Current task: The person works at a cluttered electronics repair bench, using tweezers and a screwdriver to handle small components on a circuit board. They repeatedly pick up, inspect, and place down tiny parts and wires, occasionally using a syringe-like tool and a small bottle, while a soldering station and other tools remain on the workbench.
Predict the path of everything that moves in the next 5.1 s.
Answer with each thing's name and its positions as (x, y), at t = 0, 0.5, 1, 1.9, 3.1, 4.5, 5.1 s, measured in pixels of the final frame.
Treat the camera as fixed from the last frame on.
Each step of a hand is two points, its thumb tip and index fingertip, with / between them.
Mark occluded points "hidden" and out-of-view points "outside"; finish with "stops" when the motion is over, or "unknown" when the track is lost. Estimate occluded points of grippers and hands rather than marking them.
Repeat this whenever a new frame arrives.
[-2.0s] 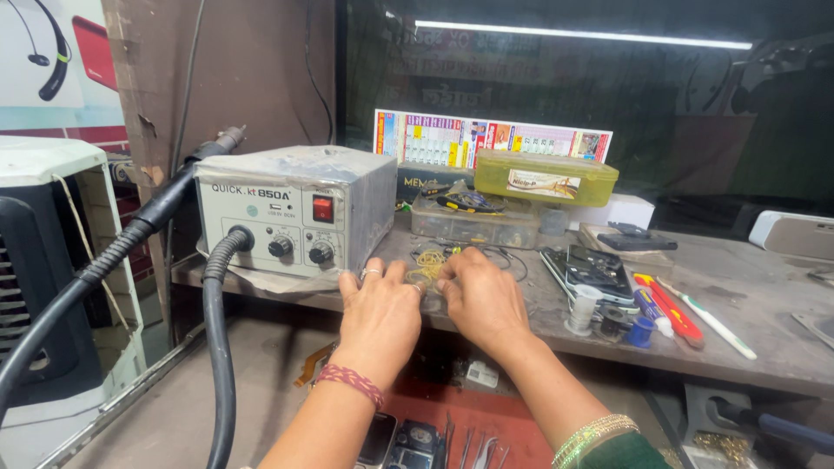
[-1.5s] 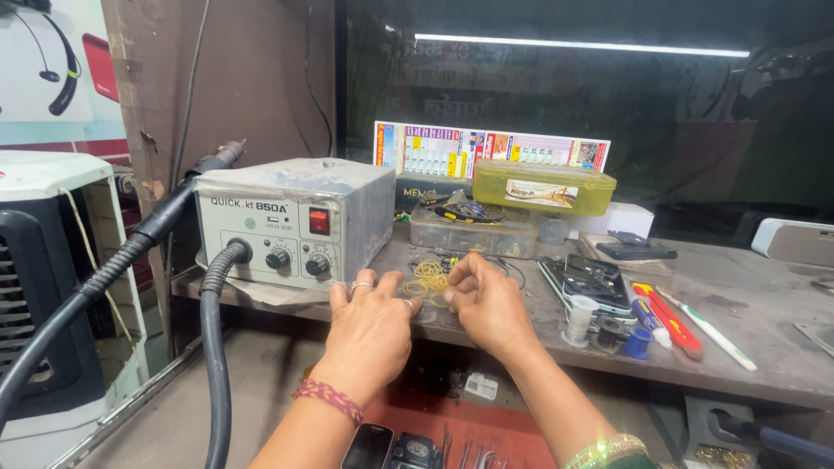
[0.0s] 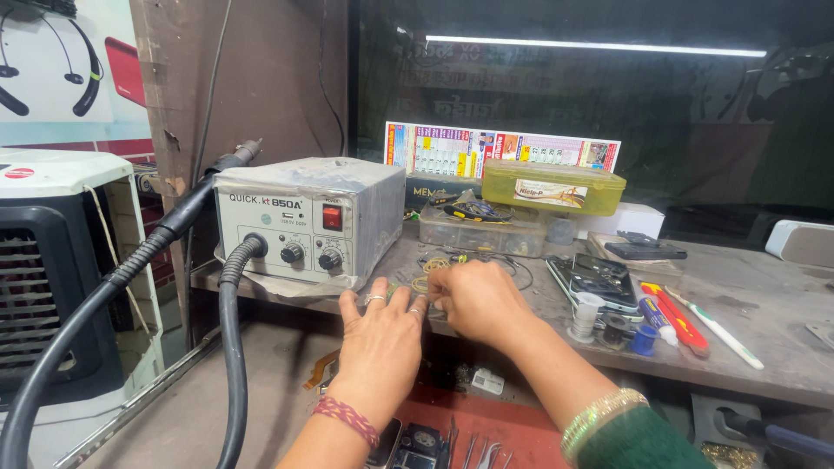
left hand: (403, 327)/(418, 295) (401, 331)/(419, 299) (432, 323)/(459, 304) (431, 307)/(436, 297) (453, 279)/(458, 267) (466, 297)/(471, 294) (451, 313)/(445, 297)
right hand: (444, 304)/(442, 297) (502, 304)/(500, 298) (534, 308)/(528, 311) (525, 301)/(520, 306) (511, 284)/(504, 288) (523, 285)/(507, 288) (529, 306)/(528, 306)

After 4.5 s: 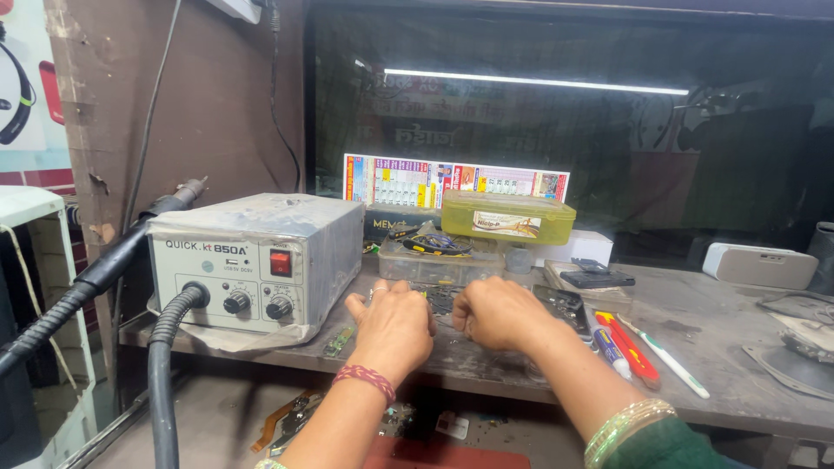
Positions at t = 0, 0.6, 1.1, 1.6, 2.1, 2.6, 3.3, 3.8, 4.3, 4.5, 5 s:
orange flex cable: (275, 423) (275, 423) hidden hidden hidden hidden hidden hidden hidden (312, 429) (326, 424)
left hand: (422, 339)/(427, 336) (406, 358)/(400, 341) (401, 320)/(400, 314) (372, 331)/(389, 325) (298, 402)/(315, 396) (280, 438)/(301, 422) (292, 426)/(289, 411) (284, 420)/(282, 407) (289, 402)/(297, 385) (290, 397)/(308, 383) (318, 405)/(327, 385)
right hand: (479, 325)/(463, 328) (485, 345)/(485, 346) (477, 305)/(469, 309) (439, 329)/(420, 328) (379, 409)/(369, 407) (369, 454)/(362, 450) (380, 443)/(365, 432) (373, 442)/(362, 432) (364, 438)/(353, 423) (353, 442)/(347, 411) (343, 448)/(345, 414)

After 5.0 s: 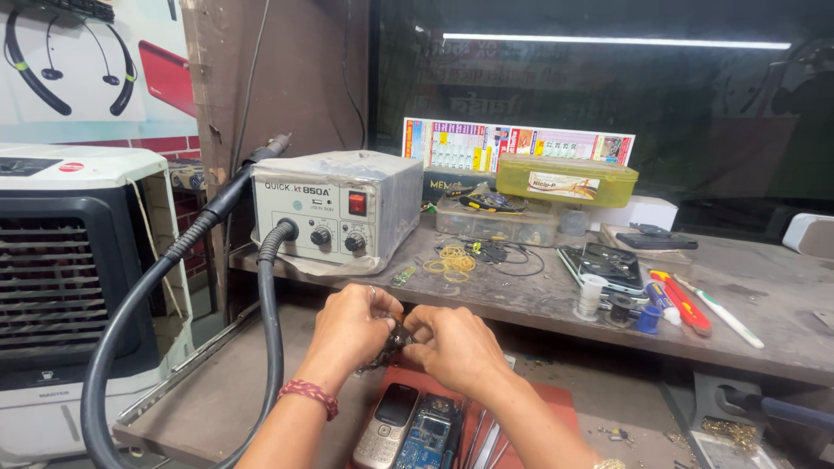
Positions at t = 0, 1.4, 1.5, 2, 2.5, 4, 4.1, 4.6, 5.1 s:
orange flex cable: (395, 339) (457, 296) (475, 282) (578, 217) (555, 245) (543, 267) stops
left hand: (388, 324)/(395, 310) (401, 278)/(402, 265) (407, 270)/(408, 258) (478, 240)/(472, 237) (502, 243)/(496, 238) (393, 254)/(400, 245) (393, 257)/(403, 249) (403, 283)/(416, 274) (401, 280)/(418, 278)
right hand: (410, 356)/(411, 332) (487, 315)/(482, 306) (502, 300)/(494, 296) (592, 230)/(587, 225) (560, 241)/(567, 230) (427, 269)/(432, 243) (428, 268)/(431, 245) (450, 274)/(442, 270) (462, 262)/(446, 263)

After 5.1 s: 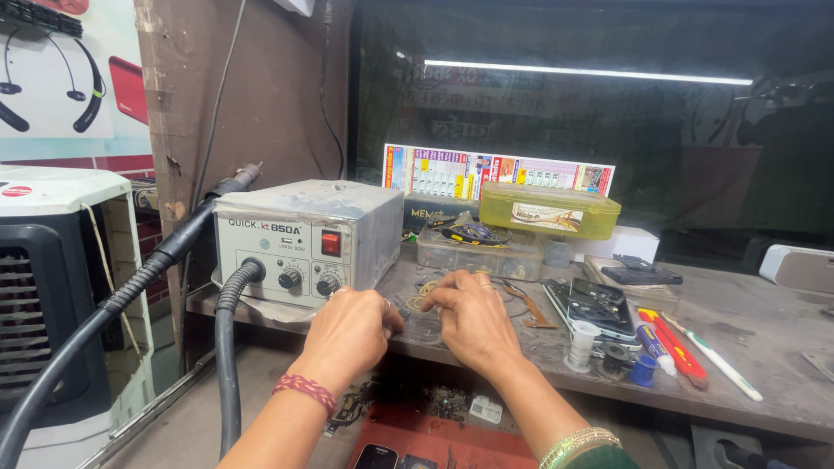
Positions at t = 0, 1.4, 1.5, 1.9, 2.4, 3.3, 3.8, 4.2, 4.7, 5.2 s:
narrow black circuit board: hidden hidden hidden hidden hidden hidden (391, 396) (392, 370) (435, 319) (417, 325)
small brown circuit strip: hidden hidden hidden hidden hidden hidden (358, 401) (362, 386) (377, 305) (400, 299)
left hand: (379, 331)/(397, 328) (350, 403)/(357, 381) (351, 404)/(363, 383) (356, 408)/(360, 399) (338, 392)/(355, 382) (338, 416)/(336, 403) (333, 401)/(347, 393) (329, 381)/(345, 373) (352, 308)/(363, 298) (376, 299)/(391, 292)
right hand: (444, 309)/(428, 310) (401, 391)/(394, 376) (400, 398)/(394, 382) (413, 414)/(405, 397) (402, 417)/(395, 391) (423, 408)/(422, 399) (416, 410)/(415, 399) (415, 391)/(412, 382) (451, 330)/(449, 302) (437, 319)/(433, 310)

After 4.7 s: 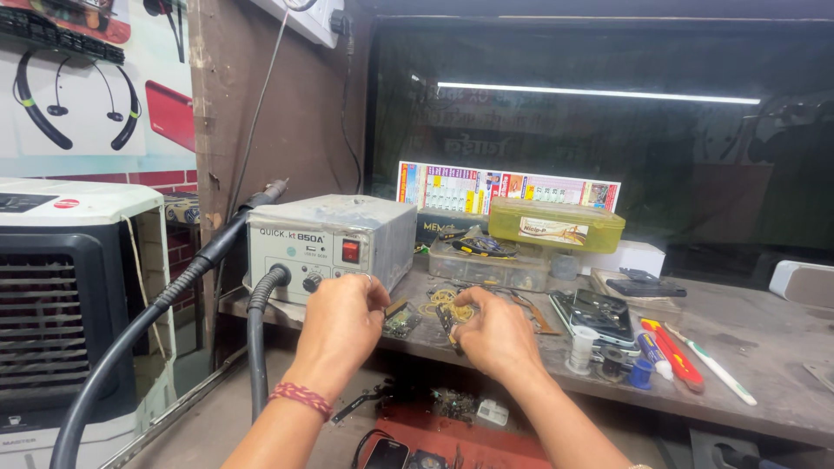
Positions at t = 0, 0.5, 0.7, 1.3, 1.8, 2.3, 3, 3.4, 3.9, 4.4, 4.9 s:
narrow black circuit board: (447, 324) (430, 330) (422, 328) (422, 328) (414, 326) (412, 327) (412, 327) (412, 327) hidden hidden hidden
small brown circuit strip: (395, 309) (415, 305) (416, 306) hidden hidden hidden hidden hidden hidden hidden hidden
small green circuit board: hidden hidden hidden hidden hidden hidden hidden (393, 394) (399, 387) (417, 314) (404, 321)
left hand: (373, 311)/(382, 302) (393, 304)/(407, 299) (400, 303)/(412, 296) (387, 311)/(404, 305) (388, 323)/(405, 313) (390, 337)/(403, 322) (380, 415)/(392, 397) (369, 400)/(377, 393) (382, 385)/(386, 378) (376, 331)/(383, 320) (375, 330)/(384, 315)
right hand: (461, 334)/(460, 309) (449, 324)/(445, 317) (448, 330)/(439, 315) (448, 334)/(440, 314) (449, 329)/(434, 313) (448, 327)/(445, 325) (443, 414)/(422, 400) (430, 410)/(413, 397) (425, 391)/(417, 378) (441, 313)/(437, 302) (420, 318)/(407, 305)

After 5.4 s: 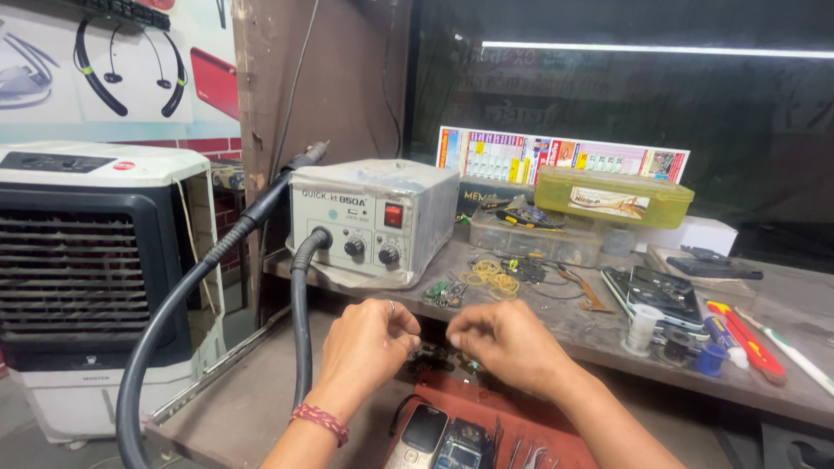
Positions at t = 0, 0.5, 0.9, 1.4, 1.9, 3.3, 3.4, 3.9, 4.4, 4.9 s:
small black phone module: hidden hidden hidden hidden (431, 357) (437, 331) (434, 328) (443, 265) hidden hidden
left hand: (410, 342)/(411, 334) (400, 350)/(405, 349) (403, 357)/(404, 354) (403, 358)/(405, 354) (414, 359)/(419, 333) (415, 327)/(418, 317) (411, 323)/(415, 312) (430, 264)/(434, 260) (437, 283)/(448, 283) (436, 268)/(444, 264)
right hand: (457, 343)/(454, 339) (463, 370)/(459, 355) (448, 370)/(453, 362) (456, 364)/(458, 364) (456, 365)/(456, 362) (479, 320)/(473, 318) (480, 319)/(476, 317) (495, 290)/(488, 287) stops

